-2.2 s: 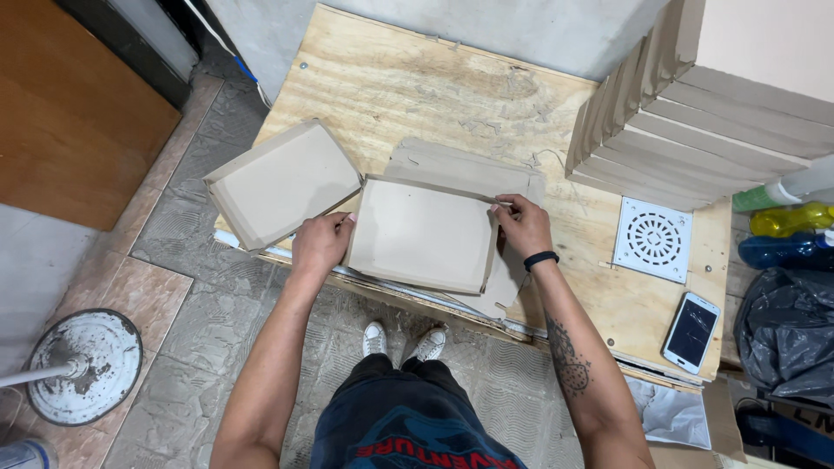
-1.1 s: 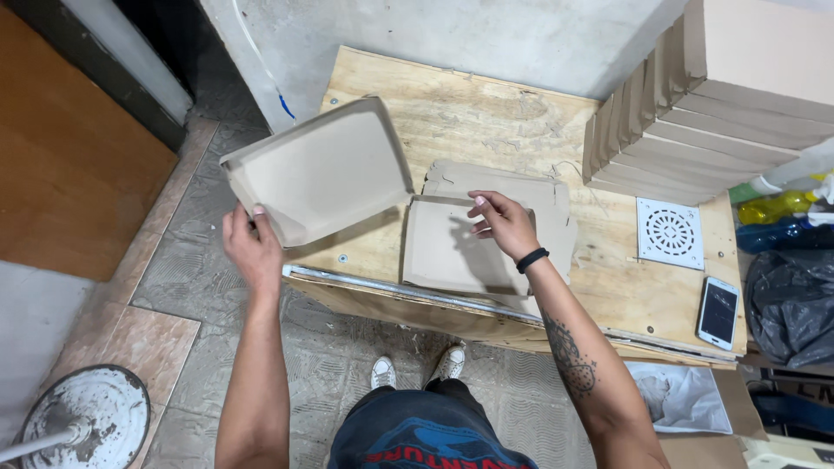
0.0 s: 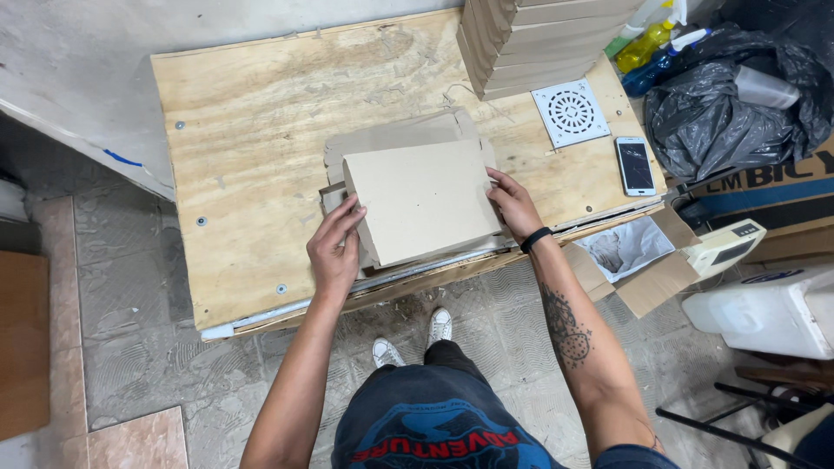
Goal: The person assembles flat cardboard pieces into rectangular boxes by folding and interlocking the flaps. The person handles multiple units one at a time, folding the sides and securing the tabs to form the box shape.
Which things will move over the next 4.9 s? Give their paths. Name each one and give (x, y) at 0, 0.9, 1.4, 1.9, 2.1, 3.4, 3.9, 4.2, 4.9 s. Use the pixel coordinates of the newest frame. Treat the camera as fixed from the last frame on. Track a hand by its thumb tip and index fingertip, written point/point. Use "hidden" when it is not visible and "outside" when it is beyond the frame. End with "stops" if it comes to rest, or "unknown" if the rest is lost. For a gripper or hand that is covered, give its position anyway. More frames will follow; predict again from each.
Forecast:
cardboard box lid: (421, 201) (393, 211) (407, 211) (404, 204) (397, 202) (403, 202) (391, 208) stops
left hand: (355, 224)/(366, 209) (323, 238)/(299, 209) (327, 248)/(327, 236) (370, 264)/(368, 248) (391, 281)/(385, 256) (332, 224)/(310, 187) (412, 305)/(429, 256) (427, 282)/(431, 249) (423, 277)/(424, 257)
right hand: (490, 191)/(486, 169) (457, 183)/(445, 156) (469, 150)/(475, 131) (456, 191)/(459, 169) (453, 164)/(454, 147) (472, 223)/(488, 185) (467, 224)/(473, 196) (466, 224)/(472, 201) (458, 229)/(466, 203)

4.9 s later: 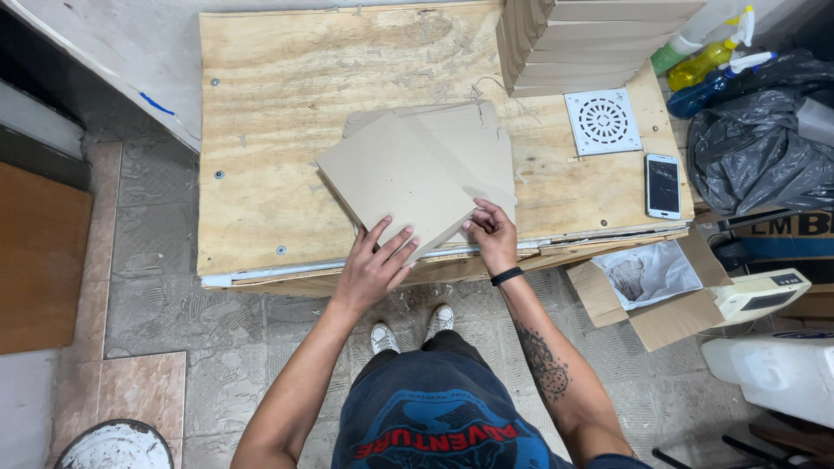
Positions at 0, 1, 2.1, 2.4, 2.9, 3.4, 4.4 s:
cardboard box lid: (395, 189) (385, 188) (352, 182) (345, 180) stops
left hand: (416, 261)/(420, 241) (401, 266)/(407, 251) (394, 251)/(397, 213) (379, 239)/(386, 219) (373, 238)/(387, 213) (381, 243)/(389, 209) (317, 231)/(304, 206)
right hand: (463, 222)/(476, 198) (455, 230)/(458, 200) (406, 249)/(412, 218) (399, 245)/(405, 218) (393, 246)/(396, 219) (396, 243)/(389, 219) (388, 217)/(396, 198)

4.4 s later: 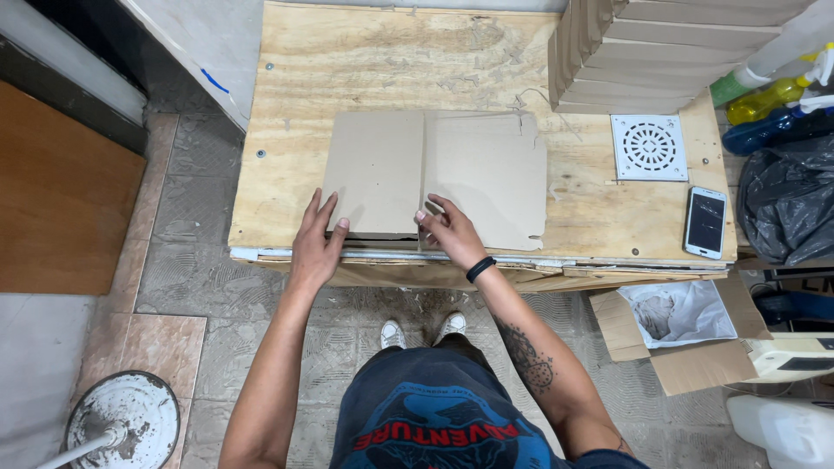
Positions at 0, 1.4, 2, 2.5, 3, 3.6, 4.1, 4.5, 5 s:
left hand: (346, 219)/(337, 194) (387, 242)/(409, 212) (391, 250)/(410, 224) (387, 246)/(403, 228) (324, 235)/(324, 216) (347, 227)/(337, 217) (350, 237)/(335, 229) stops
right hand: (416, 215)/(427, 198) (416, 259)/(441, 220) (409, 245)/(420, 218) (418, 231)/(417, 219) (430, 214)/(433, 211) (438, 209)/(439, 208) (437, 209)/(436, 209) (436, 212)/(434, 210) (430, 216)/(422, 201)

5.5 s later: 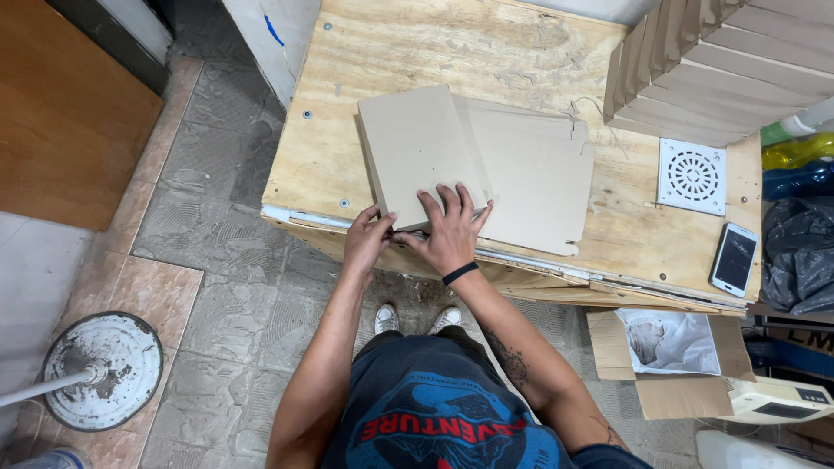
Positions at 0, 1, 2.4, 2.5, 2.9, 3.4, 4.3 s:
cardboard box lid: (420, 156) (419, 156) (416, 158) (416, 157) (418, 154) (407, 173) (444, 163)
left hand: (396, 214)/(380, 207) (396, 222)/(382, 211) (392, 229)/(374, 217) (391, 229)/(367, 214) (387, 228)/(382, 215) (321, 196)/(331, 175) (373, 137)/(372, 129)
right hand: (402, 235)/(420, 192) (403, 229)/(420, 194) (403, 236)/(415, 198) (404, 234)/(415, 198) (445, 206)/(451, 189) (479, 158)/(486, 150) (518, 164)/(508, 165)

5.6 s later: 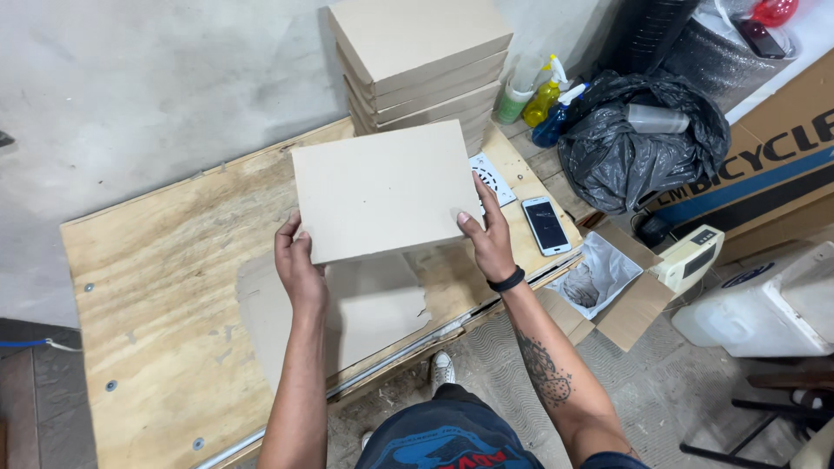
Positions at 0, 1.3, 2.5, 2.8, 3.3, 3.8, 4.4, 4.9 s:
cardboard box lid: (387, 190) (484, 26) (482, 41) (471, 61) stops
flat cardboard blank: (341, 310) (341, 310) (341, 310) (341, 310) (353, 312) (358, 313) (358, 308) (362, 307)
left hand: (305, 238)/(299, 217) (440, 78)/(405, 60) (443, 107)/(410, 75) (376, 178)/(342, 150) (328, 326)/(301, 306) (344, 302)/(327, 280) (343, 295)/(327, 269) (336, 289)/(323, 263)
right hand: (462, 215)/(475, 172) (532, 63)/(543, 35) (536, 75)/(550, 50) (515, 138)/(540, 106) (377, 314)/(377, 282) (373, 310)/(376, 277) (364, 283)/(361, 256) (358, 266)/(351, 257)

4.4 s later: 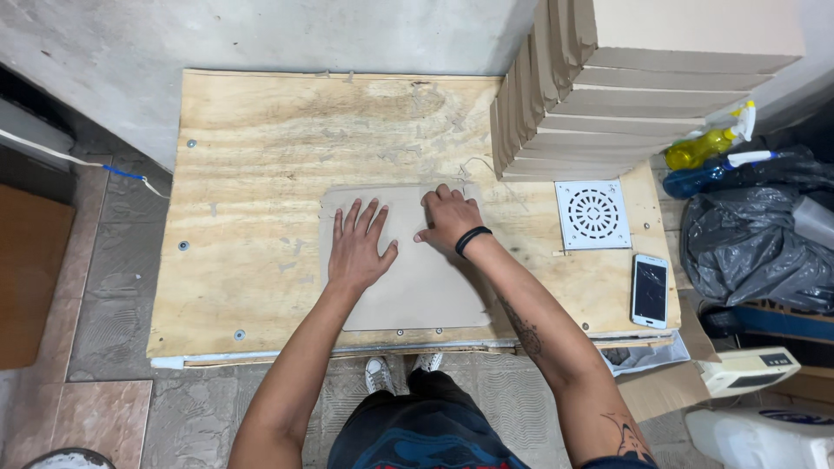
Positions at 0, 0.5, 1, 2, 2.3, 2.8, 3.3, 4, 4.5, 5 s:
flat cardboard blank: (404, 259) (411, 259) (411, 275) (407, 287) stops
left hand: (395, 243)/(388, 208) (390, 234)/(385, 201) (381, 231)/(392, 214) (372, 234)/(386, 235) (366, 249)/(386, 242) (388, 267)/(388, 240) (404, 257)/(400, 230) (396, 260)/(398, 237) (400, 255)/(401, 235) (399, 249)/(401, 235)
right hand: (419, 236)/(425, 206) (420, 217)/(415, 204) (424, 221)/(409, 211) (443, 233)/(435, 232) (438, 250)/(430, 243) (427, 258)/(421, 232) (414, 257)/(414, 230) (417, 260)/(412, 233) stops

